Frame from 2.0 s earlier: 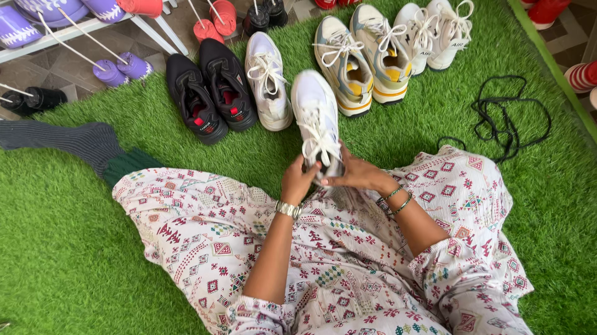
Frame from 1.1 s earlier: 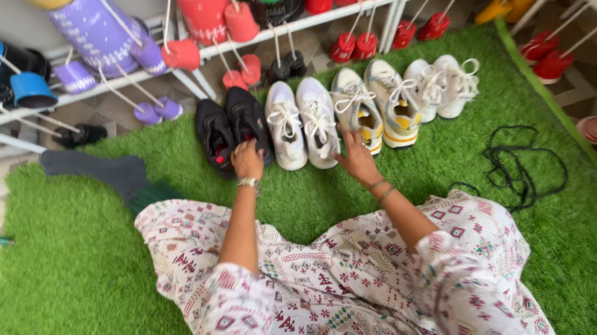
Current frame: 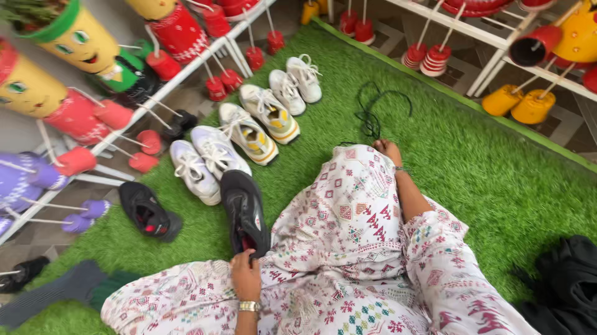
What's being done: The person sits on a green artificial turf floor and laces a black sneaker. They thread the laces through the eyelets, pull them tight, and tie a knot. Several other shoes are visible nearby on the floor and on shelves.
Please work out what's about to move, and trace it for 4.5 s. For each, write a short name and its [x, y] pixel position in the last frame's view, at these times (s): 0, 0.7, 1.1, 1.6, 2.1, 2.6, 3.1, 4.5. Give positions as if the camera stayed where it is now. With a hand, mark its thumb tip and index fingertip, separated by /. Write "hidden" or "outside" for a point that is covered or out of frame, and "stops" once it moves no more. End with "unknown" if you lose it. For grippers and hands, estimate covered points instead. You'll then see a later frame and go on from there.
black sneaker with red tab: [244, 214] [228, 242] [224, 238] [231, 241] [226, 248] [221, 239] stops
black shoelace: [375, 116] [281, 189] [275, 186] [277, 188] [284, 197] [272, 204] [264, 214] [254, 229]
black shoelace: [381, 107] [295, 177] [290, 173] [290, 174] [287, 179] [285, 183] [314, 161] [314, 161]
left hand: [256, 263]/[253, 255] [264, 246]/[256, 253] [269, 241]/[258, 253] [269, 246]/[259, 253] [263, 246]/[256, 257] [260, 249]/[254, 259] [257, 243]/[242, 229] [194, 274]/[199, 275]
right hand: [372, 137]/[373, 143] [276, 197]/[277, 193] [273, 197]/[275, 192] [280, 208]/[281, 202] [273, 205]/[277, 198] [268, 188]/[262, 189] [270, 220]/[260, 219] [300, 198]/[288, 177]

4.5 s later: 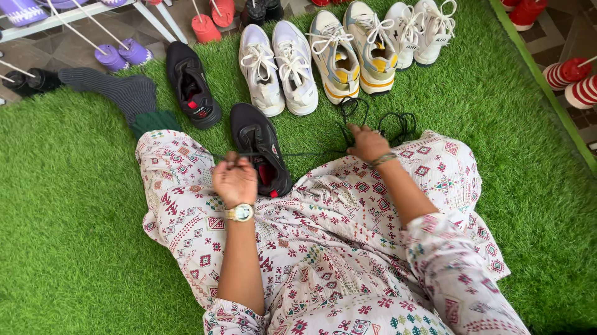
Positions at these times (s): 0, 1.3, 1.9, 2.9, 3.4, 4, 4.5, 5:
black sneaker with red tab: [259, 149] [259, 149] [263, 149] [304, 139] [303, 162] [288, 167] stops
black shoelace: [298, 154] [324, 144] [325, 146] [390, 114] [388, 120] [379, 124] stops
left hand: [221, 161]/[226, 164] [323, 175]/[322, 174] [293, 168]/[275, 171] [282, 191]/[300, 178] [271, 185]/[279, 186] [311, 172]/[307, 160] stops
right hand: [350, 151]/[351, 124] [316, 165]/[315, 160] [327, 164]/[326, 164] [401, 110]/[399, 111] [347, 141]/[349, 139] [326, 163]/[325, 160] [324, 170]/[326, 168] [320, 171]/[325, 171]

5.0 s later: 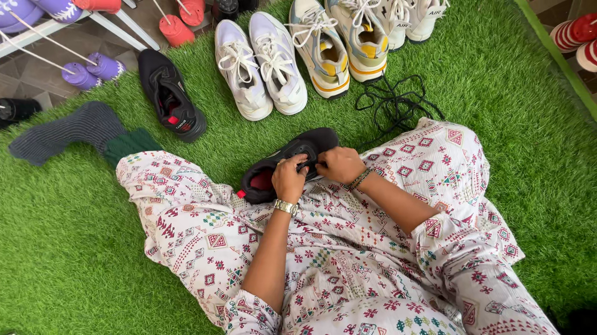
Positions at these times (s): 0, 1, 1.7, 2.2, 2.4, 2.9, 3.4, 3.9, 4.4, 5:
black shoelace: [378, 107] [379, 107] [379, 112] [376, 116] [376, 115] [374, 113] [376, 114] [378, 107] [308, 164] [288, 170]
left hand: [307, 168]/[304, 157] [308, 167]/[305, 158] [292, 158]/[302, 157] [307, 172]/[306, 161] [308, 172]/[309, 163] [308, 170]/[307, 169] [303, 165]/[303, 166] [302, 164]/[302, 165] [294, 165]/[292, 165] [267, 165]/[273, 159]
right hand: [318, 168]/[324, 166] [315, 169]/[318, 164] [316, 169]/[319, 165] [316, 175]/[327, 164] [316, 175]/[326, 164] [319, 175]/[328, 166] [314, 171]/[324, 164] [316, 166]/[311, 160] [314, 170]/[311, 162] [317, 169]/[315, 163]

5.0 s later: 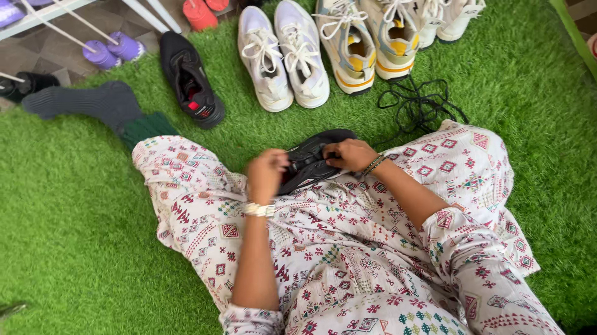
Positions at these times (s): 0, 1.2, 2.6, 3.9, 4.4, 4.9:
black shoelace: [300, 163] [315, 160] [224, 219] [204, 204] [357, 168] [361, 172]
left hand: [279, 156]/[286, 151] [314, 157]/[312, 153] [168, 253]/[165, 250] [123, 231]/[118, 232] [127, 240]/[121, 240] [126, 224]/[119, 221]
right hand: [329, 165]/[327, 158] [330, 164]/[328, 158] [363, 147]/[360, 135] unknown

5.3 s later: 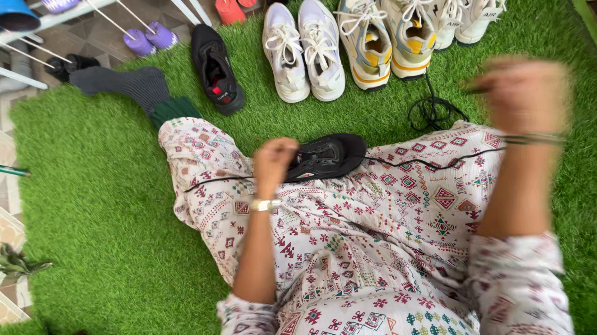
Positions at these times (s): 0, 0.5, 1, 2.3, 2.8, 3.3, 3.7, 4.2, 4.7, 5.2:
black sneaker with red tab: [317, 158] [303, 160] [305, 160] [309, 161] [311, 161] [309, 161] [307, 160] [312, 158] stops
black shoelace: [392, 163] [353, 121] [352, 122] [327, 140] [233, 181] [207, 182] [214, 186] [220, 182] [214, 184] [212, 185]
left hand: [293, 145]/[294, 143] [320, 166]/[317, 164] [323, 164]/[320, 153] [320, 149]/[318, 150] [287, 153]/[289, 155] [129, 214]/[134, 212] [160, 213]/[149, 212] [299, 156]/[296, 153] [287, 162]/[286, 162] [272, 156]/[271, 160]
right hand: [492, 84]/[489, 81] [328, 150]/[332, 144] [328, 144]/[332, 140] [329, 147]/[328, 141] [329, 151]/[327, 135] [330, 151]/[328, 137] [329, 150]/[327, 137] [329, 149]/[329, 137] [331, 145]/[331, 129] [352, 164]/[340, 127]

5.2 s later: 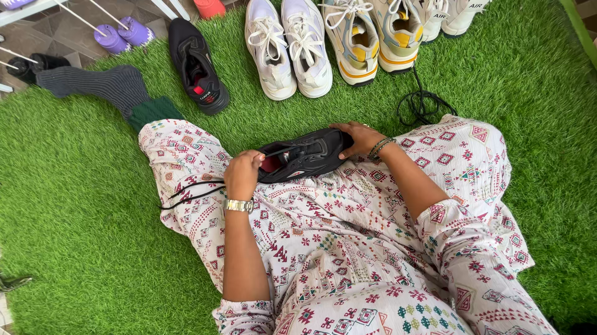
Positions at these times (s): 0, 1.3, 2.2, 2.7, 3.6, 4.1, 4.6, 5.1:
black sneaker with red tab: [303, 155] [303, 151] [310, 145] [310, 145] [303, 149] [317, 147] [317, 147] [311, 144]
black shoelace: [198, 189] [205, 184] [220, 184] [213, 185] [207, 181] [311, 137] [229, 174] [223, 173]
left hand: [260, 156]/[259, 160] [268, 140]/[274, 139] [299, 157]/[299, 152] [280, 157]/[281, 155] [273, 143]/[271, 151] [287, 149]/[287, 156] [321, 143]/[313, 146] [313, 140]/[310, 135]
right hand: [342, 162]/[329, 124] [342, 158]/[331, 121] [350, 133]/[342, 107] [351, 134]/[343, 110] [334, 130]/[320, 112] [359, 120]/[354, 111] [326, 151]/[312, 135] [341, 142]/[340, 139]

